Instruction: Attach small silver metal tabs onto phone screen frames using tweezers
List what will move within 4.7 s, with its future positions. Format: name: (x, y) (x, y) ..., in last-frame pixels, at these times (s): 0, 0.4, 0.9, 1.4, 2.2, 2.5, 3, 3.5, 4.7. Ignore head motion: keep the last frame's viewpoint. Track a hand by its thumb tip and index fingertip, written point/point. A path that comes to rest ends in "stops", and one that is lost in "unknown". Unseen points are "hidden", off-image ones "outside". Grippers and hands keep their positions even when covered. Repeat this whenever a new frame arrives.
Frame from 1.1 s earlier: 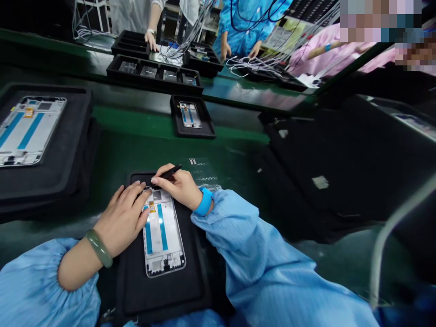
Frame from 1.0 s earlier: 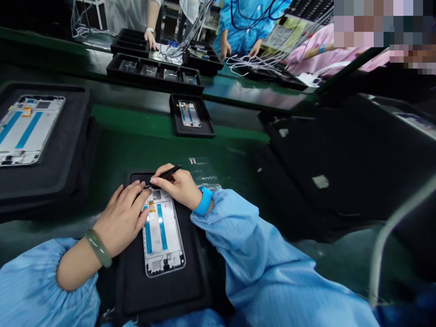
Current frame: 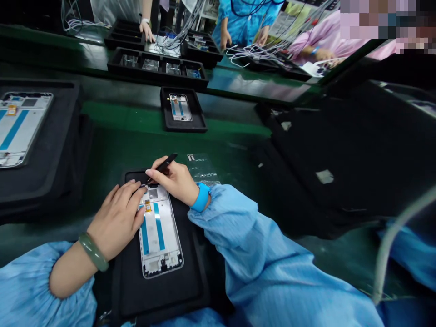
black tweezers: (162, 167) (163, 169) (168, 167) (167, 171) (165, 172) (164, 162) (224, 120) hidden (211, 243)
black tray with phone frame: (160, 243) (160, 243) (160, 243) (160, 243) (160, 243) (160, 243) (178, 149) (206, 104) (198, 103)
left hand: (143, 207)/(146, 189) (143, 207)/(147, 189) (142, 207)/(147, 188) (143, 206)/(147, 188) (144, 207)/(148, 189) (143, 206)/(147, 189) (134, 198)/(132, 173) (138, 204)/(141, 185) (142, 214)/(146, 189)
right hand: (147, 172)/(151, 172) (149, 175)/(151, 175) (152, 172)/(155, 174) (151, 176)/(152, 177) (152, 173)/(152, 172) (164, 165)/(161, 159) (217, 125)/(218, 124) (202, 118)/(201, 108) (198, 256)/(190, 250)

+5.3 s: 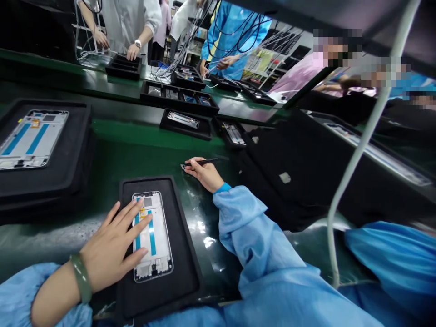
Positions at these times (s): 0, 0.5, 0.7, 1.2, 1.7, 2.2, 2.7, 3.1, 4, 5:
black tweezers: (202, 163) (197, 160) (197, 161) (196, 159) (199, 159) (197, 160) (197, 158) (205, 156) (179, 162) (159, 174)
small silver metal tab: (182, 167) (182, 167) (182, 167) (182, 167) hidden hidden hidden (178, 159) (154, 173) (139, 189)
left hand: (143, 247)/(153, 217) (182, 224)/(183, 198) (196, 200)/(189, 182) (193, 197)/(188, 181) (185, 175)/(180, 168) (180, 171)/(175, 168) (180, 170)/(176, 164) (183, 164)/(179, 167) (147, 200)/(144, 184) (143, 211)/(137, 197)
right hand: (193, 159)/(192, 161) (187, 157)/(188, 159) (187, 158)/(189, 161) (186, 157)/(188, 161) (191, 154)/(191, 157) (187, 156)/(189, 158) (188, 156)/(190, 154) (195, 152)/(192, 149) (168, 164)/(164, 163) (145, 177)/(150, 176)

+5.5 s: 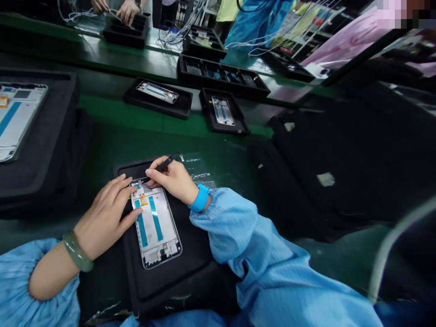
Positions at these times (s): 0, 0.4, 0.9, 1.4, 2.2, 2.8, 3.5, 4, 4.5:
black tweezers: (160, 167) (160, 167) (170, 157) (159, 161) (151, 167) (148, 174) (157, 164) stops
left hand: (140, 209)/(137, 190) (140, 209)/(139, 189) (139, 202)/(142, 186) (138, 201)/(143, 183) (139, 201)/(142, 183) (141, 204)/(141, 185) stops
right hand: (145, 171)/(150, 170) (145, 172)/(150, 171) (149, 162)/(155, 161) (144, 168)/(147, 163) (142, 172)/(140, 170) (142, 176)/(139, 175) (143, 171)/(145, 169) stops

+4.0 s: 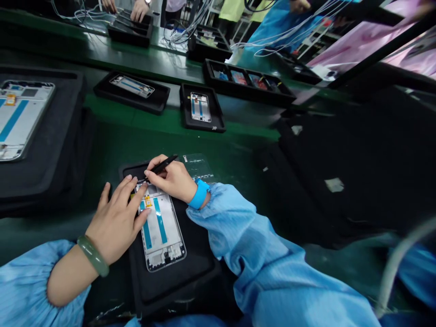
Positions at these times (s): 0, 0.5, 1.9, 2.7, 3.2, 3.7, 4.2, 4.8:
black tweezers: (160, 166) (159, 167) (161, 166) (155, 164) (157, 163) (156, 166) (165, 158) (202, 128)
black tray with phone frame: (164, 232) (164, 232) (164, 232) (164, 232) (164, 232) (164, 232) (164, 232) (174, 184)
right hand: (147, 172)/(148, 171) (146, 173)/(147, 172) (147, 172)/(148, 171) (143, 172)/(144, 170) (145, 169)/(146, 168) (147, 171)/(147, 170) (149, 163)/(150, 162) (198, 131)/(197, 129)

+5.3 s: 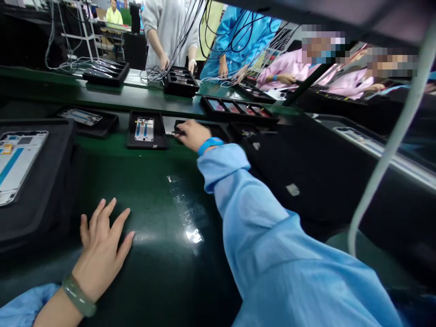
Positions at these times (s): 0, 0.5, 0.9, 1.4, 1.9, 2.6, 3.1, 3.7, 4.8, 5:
black tweezers: (177, 134) (154, 180) (194, 265) (189, 172) (183, 172) (179, 169) (187, 169) (182, 172) (191, 176) (193, 178)
black tray with phone frame: (146, 130) (136, 157) (152, 277) (146, 266) stops
clear plastic backing sheet: (186, 211) (186, 211) (186, 211) (186, 211) (186, 211) (186, 211) (186, 211) (186, 211) (198, 242) (201, 244)
left hand: (128, 231)/(129, 211) (116, 221)/(109, 199) (139, 245)/(146, 218) (160, 254)/(163, 218) (186, 212)/(175, 199) (184, 211)/(181, 196) (179, 209)/(173, 195) (168, 186)/(164, 183) (172, 179)/(167, 180) (170, 174)/(167, 178)
right hand: (182, 136)/(182, 129) (159, 180)/(156, 176) (186, 266)/(182, 263) (175, 173)/(180, 174) (173, 172)/(177, 173) (167, 171)/(171, 171) (177, 167)/(177, 169) (180, 167)/(176, 172) (182, 182)/(184, 182) (183, 182)/(185, 184)

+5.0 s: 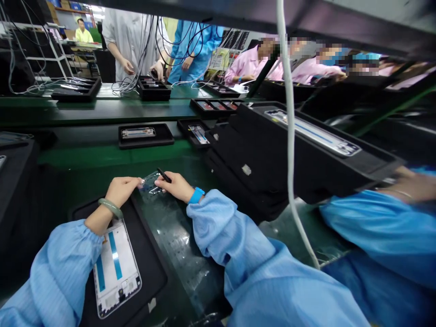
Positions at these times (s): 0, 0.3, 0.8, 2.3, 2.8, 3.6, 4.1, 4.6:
black tweezers: (164, 175) (201, 157) (143, 187) (157, 165) (202, 208) (135, 185) (115, 198) (116, 198)
clear plastic backing sheet: (174, 234) (195, 185) (169, 181) (166, 213) (197, 190) hidden hidden hidden
small silver metal tab: (142, 181) (139, 171) (96, 225) (87, 216) (87, 213) (92, 213) (87, 216) (97, 215)
left hand: (142, 176)/(141, 180) (136, 169)/(139, 177) (92, 229)/(92, 231) (88, 227)/(91, 228) (89, 227)/(91, 221) (91, 224)/(96, 221) (91, 224)/(98, 223) (99, 242)/(99, 228)
right hand: (155, 181)/(158, 182) (190, 164)/(193, 164) (136, 171)/(132, 197) (145, 172)/(145, 169) (191, 215)/(190, 193) (119, 186)/(123, 190) (92, 204)/(97, 196) (101, 202)/(105, 198)

